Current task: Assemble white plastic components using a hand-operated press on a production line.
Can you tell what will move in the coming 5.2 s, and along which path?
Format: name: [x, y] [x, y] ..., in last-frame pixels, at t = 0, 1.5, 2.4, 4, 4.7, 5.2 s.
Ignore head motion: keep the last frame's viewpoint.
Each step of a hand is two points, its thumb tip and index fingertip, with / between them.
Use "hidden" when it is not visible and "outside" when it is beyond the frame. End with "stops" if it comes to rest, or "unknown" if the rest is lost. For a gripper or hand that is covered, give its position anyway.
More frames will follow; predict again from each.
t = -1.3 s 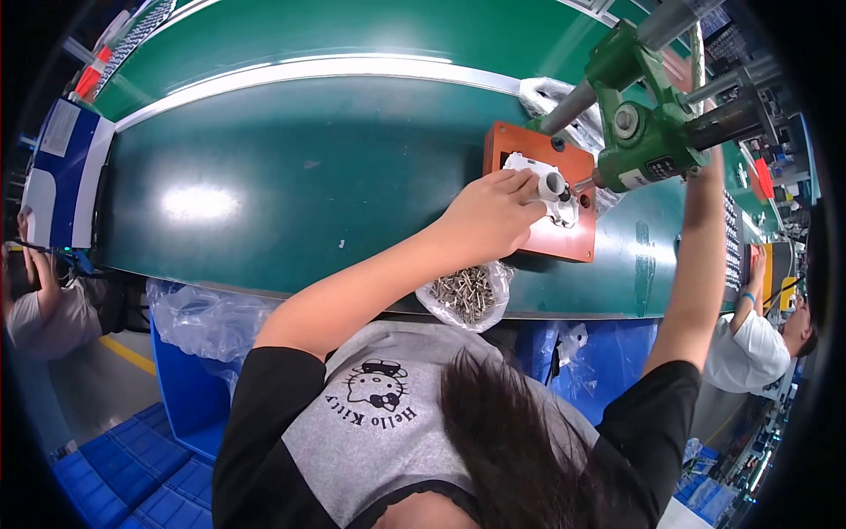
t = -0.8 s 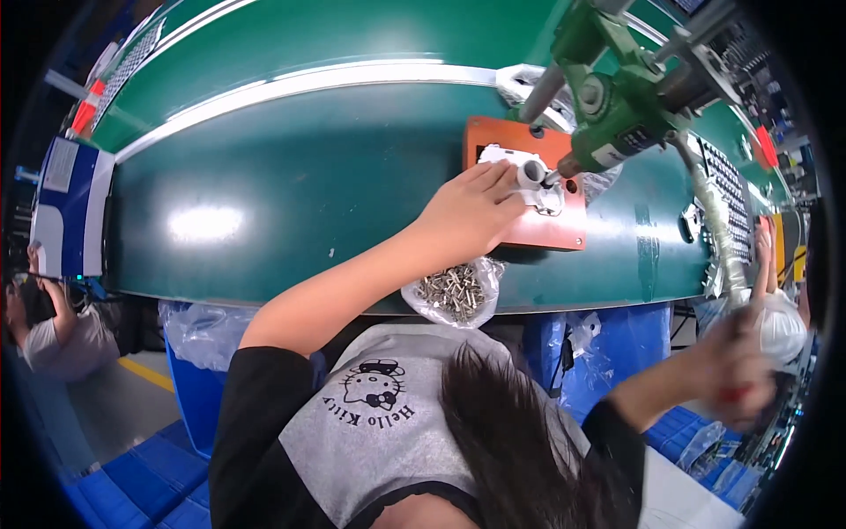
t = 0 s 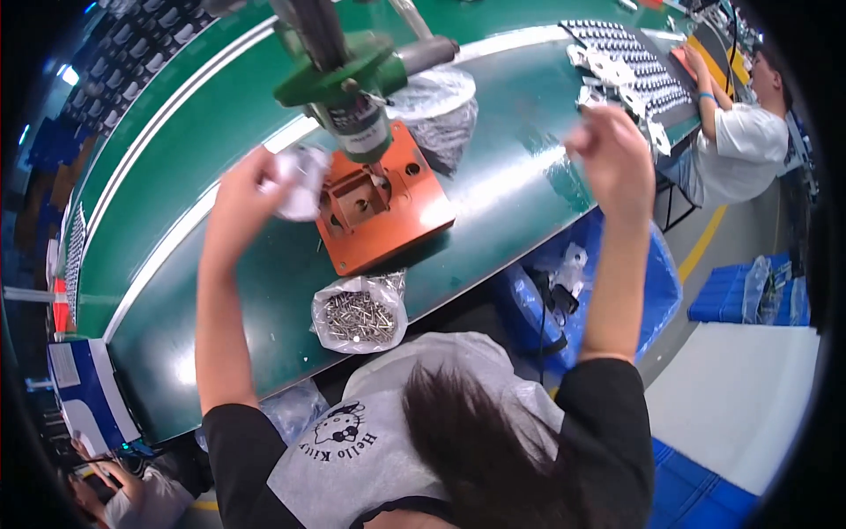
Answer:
white plastic housing assembly: [299, 181] [279, 71] stops
white plastic housing with tube: hidden hidden hidden hidden [280, 372] [245, 336]
left hand: [291, 178]/[272, 173] [294, 381]/[267, 381] [317, 391]/[301, 395] [321, 376]/[312, 375] [307, 406]/[305, 404] [217, 420]/[209, 393]
right hand: [618, 127]/[584, 99] [414, 346]/[417, 342] [337, 366]/[318, 338] [306, 399]/[296, 381] [262, 364]/[244, 345] [264, 314]/[236, 282]

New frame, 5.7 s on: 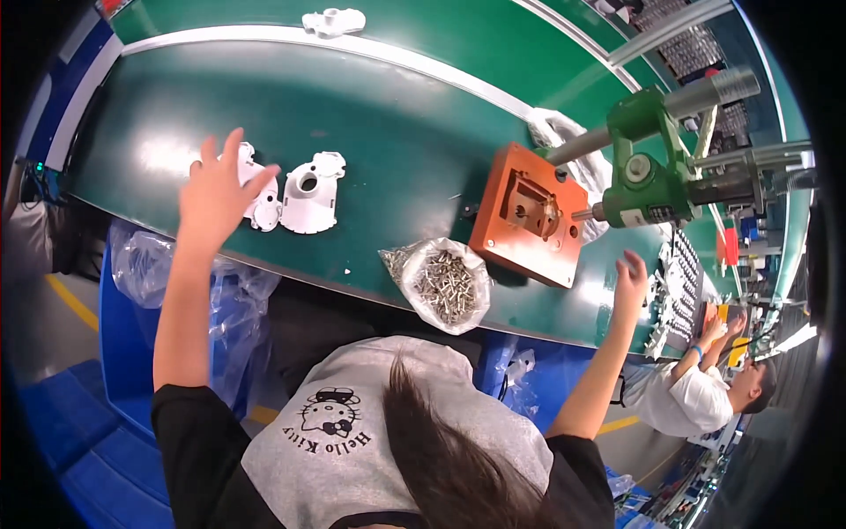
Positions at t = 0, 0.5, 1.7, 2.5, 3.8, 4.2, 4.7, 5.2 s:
white plastic housing with tube: [247, 169] [268, 92] [349, 131] stops
white plastic housing with tube: [333, 21] [333, 21] [499, 224] [451, 285] [518, 202] [531, 210] stops
white plastic cover with pegs: hidden [638, 271] [562, 248] [496, 282] hidden hidden hidden hidden
left hand: [253, 171]/[230, 131] [282, 71]/[283, 34] [521, 222]/[539, 148] [484, 269]/[505, 265] [501, 221]/[518, 209] [510, 230]/[525, 220] [513, 230]/[520, 220] [517, 229]/[529, 216]
right hand: [622, 260]/[628, 252] [625, 268]/[643, 270] [522, 304]/[587, 214] [502, 329]/[515, 243] [571, 145]/[575, 136] [600, 194]/[601, 186] [551, 227]/[553, 216] [550, 235]/[555, 213]

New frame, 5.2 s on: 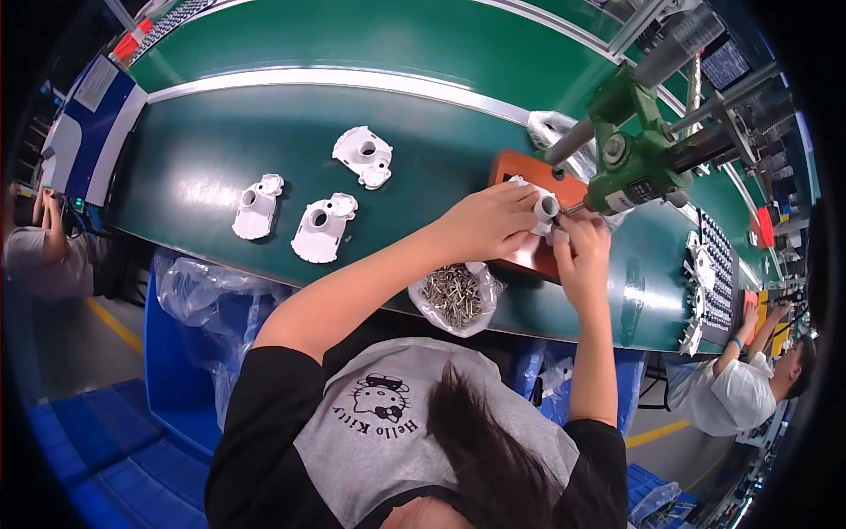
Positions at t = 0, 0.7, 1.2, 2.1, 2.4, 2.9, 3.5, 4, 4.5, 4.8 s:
metal press lever with red knob: [694, 90] [694, 90] [694, 90] [694, 90] [688, 79] [685, 291] [717, 142] [702, 82] stops
white plastic housing with tube: [364, 156] [364, 156] [364, 156] [364, 156] [364, 156] [364, 156] [364, 156] [364, 156] [388, 165] [455, 254]
white plastic housing with tube: [538, 208] [548, 211] [546, 207] [555, 207] [561, 215] [578, 209] [596, 235] [427, 12] stops
white plastic cover with pegs: hidden hidden hidden hidden hidden hidden [720, 359] [699, 309] [660, 285] [533, 313]
left hand: [524, 232]/[535, 218] [522, 230]/[531, 218] [523, 232]/[530, 222] [522, 231]/[529, 222] [520, 231]/[526, 222] [520, 226]/[521, 217] [537, 216]/[543, 188] [422, 92]/[414, 51] [376, 165]/[366, 153] [468, 243]/[491, 238]
right hand: [560, 235]/[563, 213] [462, 288]/[456, 278] [574, 218]/[576, 212] [561, 252]/[563, 224] [699, 66]/[683, 50] [656, 411]/[652, 405] [740, 71]/[726, 50] [688, 323]/[700, 333] [663, 304]/[659, 295] [575, 290]/[557, 267]

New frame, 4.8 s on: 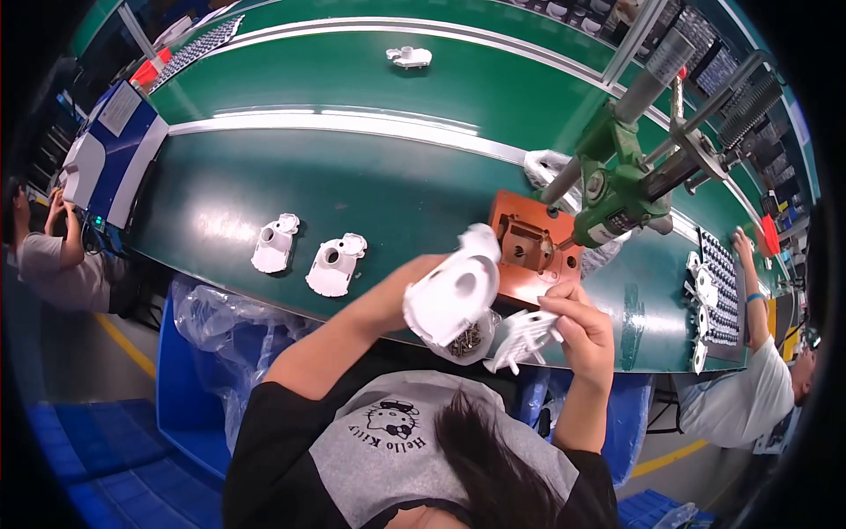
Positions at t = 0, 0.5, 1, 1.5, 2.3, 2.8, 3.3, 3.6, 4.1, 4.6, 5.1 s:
white plastic housing with tube: [452, 288] [421, 267] [354, 277] [378, 304] [449, 354] [459, 346] [473, 329] [474, 326] [470, 331] [528, 256] [534, 250]
white plastic cover with pegs: [524, 339] [413, 343] [365, 342] [473, 404] [462, 352] [471, 346] [484, 327] [485, 325] [479, 329] hidden hidden
left hand: [462, 278]/[486, 273] [406, 243]/[431, 243] [337, 256]/[359, 257] [362, 282]/[403, 287] [466, 326]/[489, 344] [448, 286]/[486, 309] [447, 264]/[494, 311] [459, 264]/[501, 303] [466, 277]/[488, 301] [500, 276]/[509, 264] [517, 266]/[523, 254]
right hand: [564, 316]/[547, 297] [535, 365]/[525, 368] [365, 360]/[358, 327] [490, 422]/[464, 398] [485, 386]/[465, 361] [483, 377]/[472, 343] [494, 356]/[488, 319] [495, 358]/[489, 321] [488, 363]/[479, 332] [598, 206]/[599, 202] [601, 209]/[603, 203]

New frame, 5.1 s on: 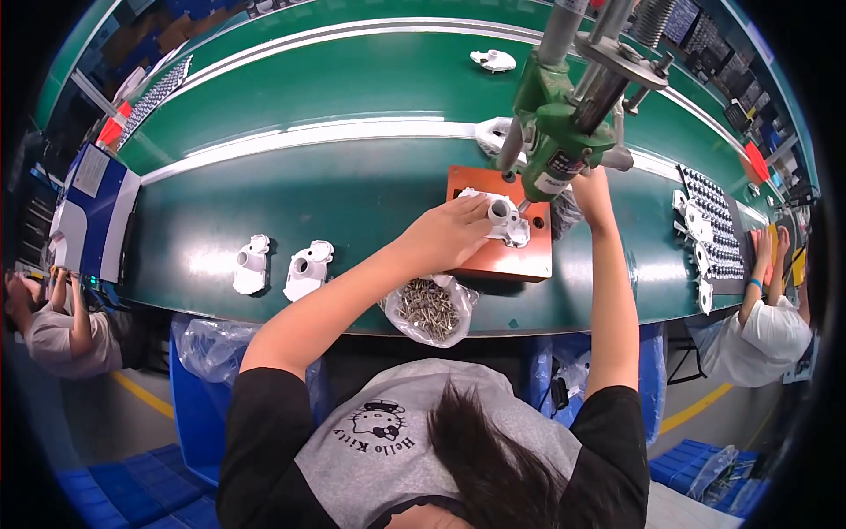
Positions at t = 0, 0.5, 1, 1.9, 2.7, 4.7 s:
metal press lever with red knob: [621, 33] [621, 33] [621, 33] [621, 33] [621, 33] [651, 85]
right hand: [564, 163]/[566, 157] [524, 227]/[521, 214] [481, 283]/[478, 274] [491, 271]/[488, 269] [528, 213]/[539, 196] [651, 30]/[644, 8]

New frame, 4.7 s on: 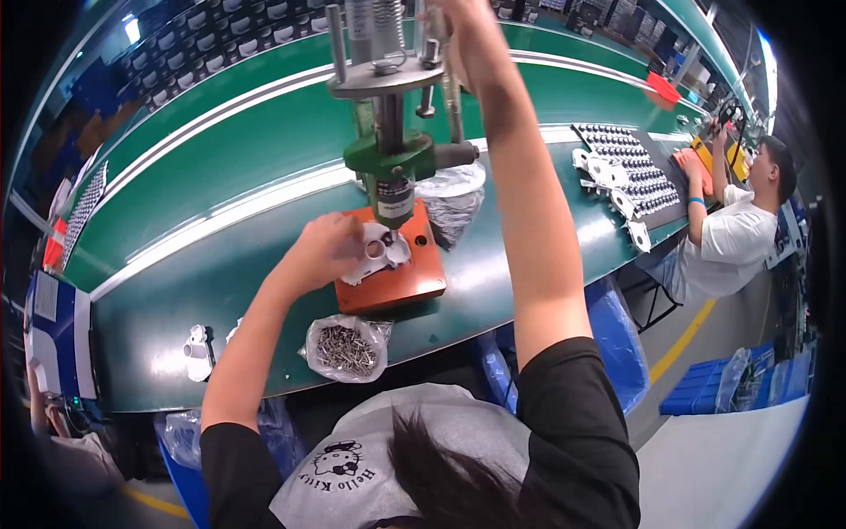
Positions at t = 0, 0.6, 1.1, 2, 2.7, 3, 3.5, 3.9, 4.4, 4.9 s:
metal press lever with red knob: [449, 66] [407, 34] stops
white plastic housing with tube: [237, 331] [237, 331] [240, 351] [297, 338] [305, 325] [334, 319] [345, 283] [353, 254] [366, 253] [366, 252]
white plastic housing with tube: [377, 251] [289, 161] stops
white plastic cover with pegs: [638, 235] [628, 214] [598, 218] [307, 330] [313, 319] hidden hidden hidden hidden hidden
left hand: [347, 257]/[351, 234] [267, 238]/[251, 218] [245, 347]/[239, 336] [317, 327]/[314, 295] [315, 302]/[314, 298] [338, 350]/[316, 325] [340, 311]/[342, 292] [353, 279]/[357, 263] [369, 278]/[370, 264] [391, 309]/[371, 267]
right hand: [430, 13]/outside [624, 227]/[638, 214] [602, 221]/[609, 214] [321, 306]/[307, 290] [336, 304]/[304, 273] [345, 292]/[326, 296] [404, 339]/[387, 366] [412, 169]/[410, 157] [387, 165]/[385, 150] [424, 212]/[419, 203]

